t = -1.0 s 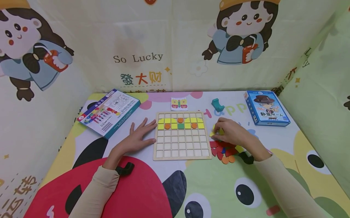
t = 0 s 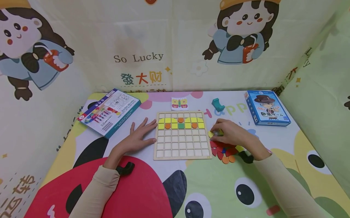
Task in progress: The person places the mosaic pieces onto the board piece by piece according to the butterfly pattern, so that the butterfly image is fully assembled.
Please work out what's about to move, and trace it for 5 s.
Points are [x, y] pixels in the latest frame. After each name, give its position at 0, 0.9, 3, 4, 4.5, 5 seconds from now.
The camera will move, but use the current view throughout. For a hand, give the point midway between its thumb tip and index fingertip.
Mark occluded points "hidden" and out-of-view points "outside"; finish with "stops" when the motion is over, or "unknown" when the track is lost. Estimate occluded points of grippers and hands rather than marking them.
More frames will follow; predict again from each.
yellow quarter-circle tile: [211, 134] [212, 132] [161, 132] stops
right hand: [211, 138] [214, 136] [161, 135] [208, 126] [219, 129] [216, 128]

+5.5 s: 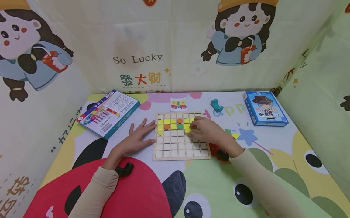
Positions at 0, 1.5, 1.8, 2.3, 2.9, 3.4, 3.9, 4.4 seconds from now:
yellow square tile: [188, 130] [167, 132] stops
yellow square tile: [222, 132] [222, 132] [222, 132] [222, 132] [221, 131] [221, 131] [219, 129] [208, 128]
right hand: [189, 133] [168, 135] [168, 136] [180, 133] [220, 133] [222, 134] [221, 133] [210, 131]

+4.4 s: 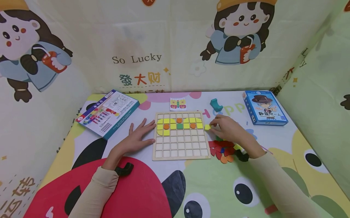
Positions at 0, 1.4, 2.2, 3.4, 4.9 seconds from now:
yellow square tile: [207, 127] [174, 132] stops
green square tile: [228, 131] [228, 131] hidden [226, 129] [180, 131]
right hand: [209, 131] [175, 136] [200, 130] [229, 132] [181, 135]

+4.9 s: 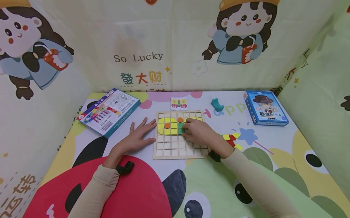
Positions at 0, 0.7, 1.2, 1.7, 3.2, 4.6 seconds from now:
yellow square tile: [226, 137] [226, 137] [226, 137] [225, 136] [189, 131] [188, 131]
right hand: [182, 135] [199, 132] [225, 136] [228, 139] [191, 134] [194, 134]

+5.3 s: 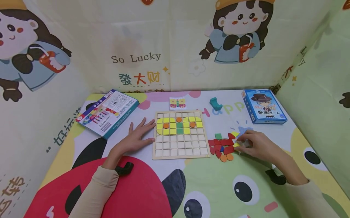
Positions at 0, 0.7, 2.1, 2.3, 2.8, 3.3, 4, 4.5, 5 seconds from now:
yellow square tile: [237, 146] [238, 143] [194, 130] stops
right hand: [238, 148] [241, 147] [195, 134] [195, 134] [213, 130] [238, 135] stops

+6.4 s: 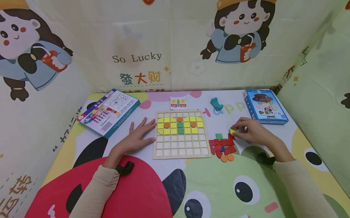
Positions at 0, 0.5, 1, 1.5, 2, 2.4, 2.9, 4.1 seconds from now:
yellow quarter-circle tile: [233, 131] [208, 130] [201, 130] stops
red mosaic tile: [231, 136] [231, 136] [231, 136] [231, 136] [231, 136] [231, 136] [231, 135] [226, 130]
right hand: [232, 134] [207, 133] [200, 133] [200, 132] [205, 130] [219, 131] [232, 139] [225, 134]

